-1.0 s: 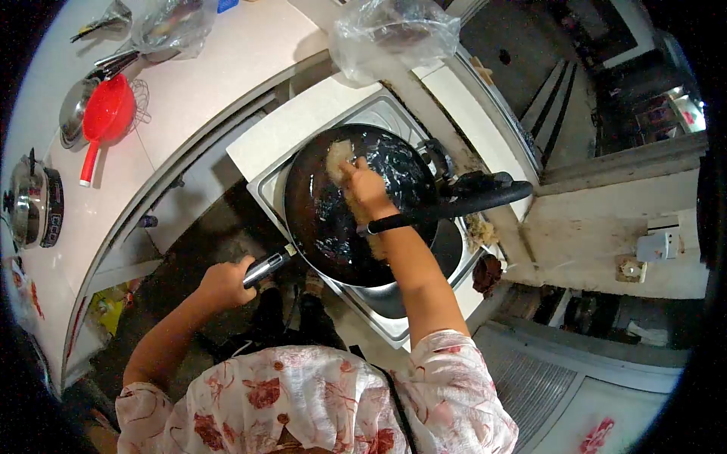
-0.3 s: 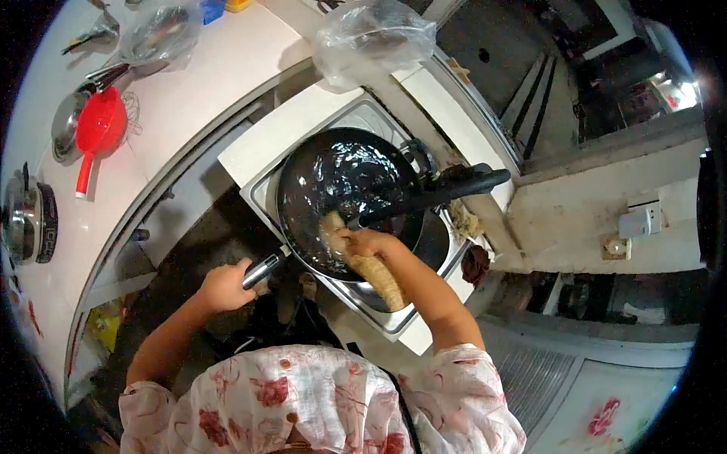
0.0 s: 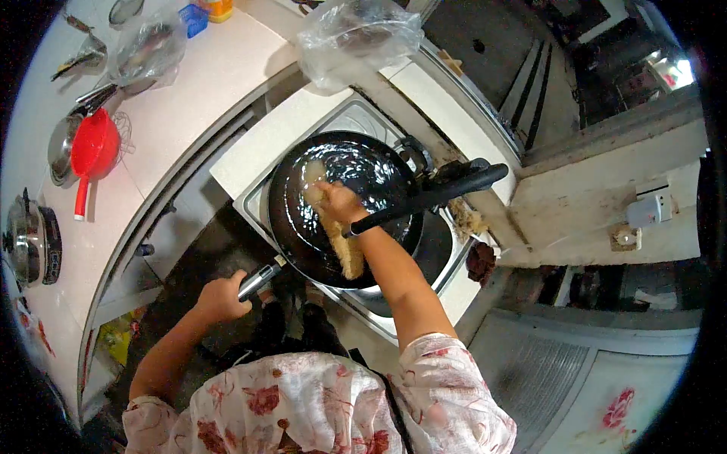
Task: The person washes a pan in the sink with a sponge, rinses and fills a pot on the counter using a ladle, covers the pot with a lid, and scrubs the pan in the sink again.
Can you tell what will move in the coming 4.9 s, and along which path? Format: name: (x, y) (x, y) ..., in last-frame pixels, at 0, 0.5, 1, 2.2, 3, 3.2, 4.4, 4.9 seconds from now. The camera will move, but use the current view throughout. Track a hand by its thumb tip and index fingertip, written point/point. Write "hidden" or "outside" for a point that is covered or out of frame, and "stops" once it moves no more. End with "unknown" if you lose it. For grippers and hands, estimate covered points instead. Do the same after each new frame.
long tan loofah sponge: (333, 221) (387, 251) (389, 236) (328, 213) (351, 219) (378, 229) (389, 264) (407, 262)
left hand: (246, 303)/(242, 280) (250, 306)/(243, 282) (255, 306)/(242, 282) (248, 305)/(243, 279) (251, 303)/(242, 283) (252, 304)/(243, 282) (255, 299)/(250, 289) (268, 295)/(279, 281)
right hand: (324, 201)/(318, 184) (361, 223)/(364, 215) (377, 213)/(380, 205) (324, 192)/(311, 178) (350, 221)/(364, 189) (368, 222)/(364, 206) (384, 232)/(384, 228) (403, 235)/(426, 200)

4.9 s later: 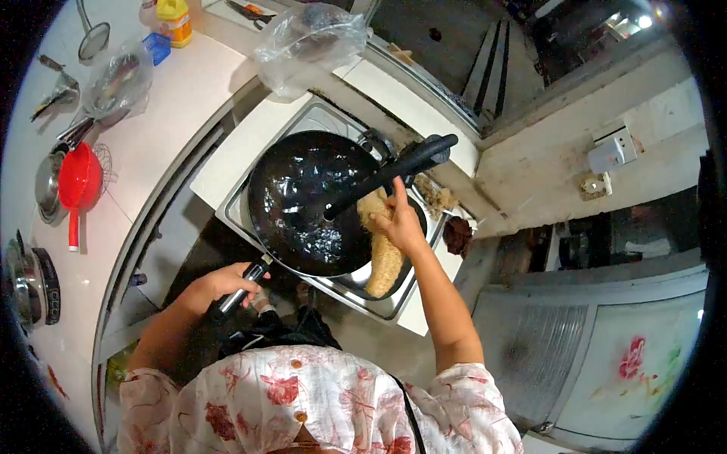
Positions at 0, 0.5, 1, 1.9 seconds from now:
long tan loofah sponge: (382, 241) (331, 233) (339, 248) (373, 206)
right hand: (374, 216)/(390, 181) (331, 222)/(328, 207) (335, 233)/(328, 224) (380, 187)/(373, 176)

